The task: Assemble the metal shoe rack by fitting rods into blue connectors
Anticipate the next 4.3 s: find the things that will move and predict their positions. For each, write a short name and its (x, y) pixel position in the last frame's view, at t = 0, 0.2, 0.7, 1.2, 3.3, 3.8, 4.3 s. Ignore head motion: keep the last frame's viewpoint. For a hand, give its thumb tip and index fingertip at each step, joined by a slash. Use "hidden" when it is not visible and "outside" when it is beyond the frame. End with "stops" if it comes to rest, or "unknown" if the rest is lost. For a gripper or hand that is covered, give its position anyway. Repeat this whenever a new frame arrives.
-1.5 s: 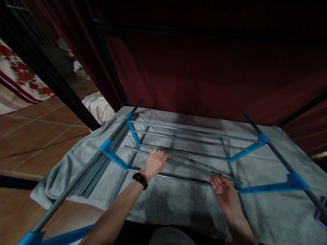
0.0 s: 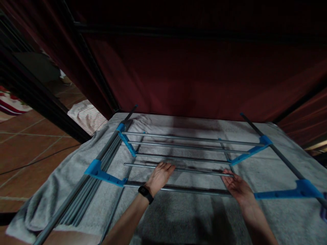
grey metal rod: (178, 169) (173, 167) (174, 161) (178, 158) stops
left hand: (172, 172)/(176, 169) (172, 170)/(173, 166) (174, 164)/(173, 161) (177, 160)/(177, 157) (177, 156)/(178, 154) stops
right hand: (231, 176)/(232, 172) (228, 172)/(231, 169) (226, 160)/(227, 157) (227, 156)/(230, 155) (238, 166)/(245, 159) (237, 165)/(240, 157) (234, 168)/(241, 160)

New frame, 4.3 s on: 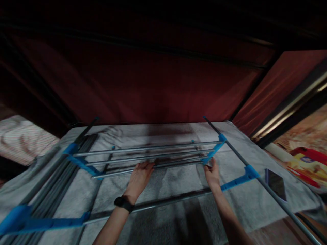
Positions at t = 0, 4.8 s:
left hand: (152, 169)/(155, 165) (75, 167)/(93, 172)
right hand: (207, 167)/(211, 158) (100, 176)/(97, 175)

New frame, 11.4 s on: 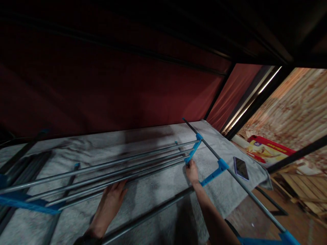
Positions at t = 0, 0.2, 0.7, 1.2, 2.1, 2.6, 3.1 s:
grey metal rod: (137, 178) (137, 178) (136, 179) (134, 180) (133, 181) (132, 182) (137, 181)

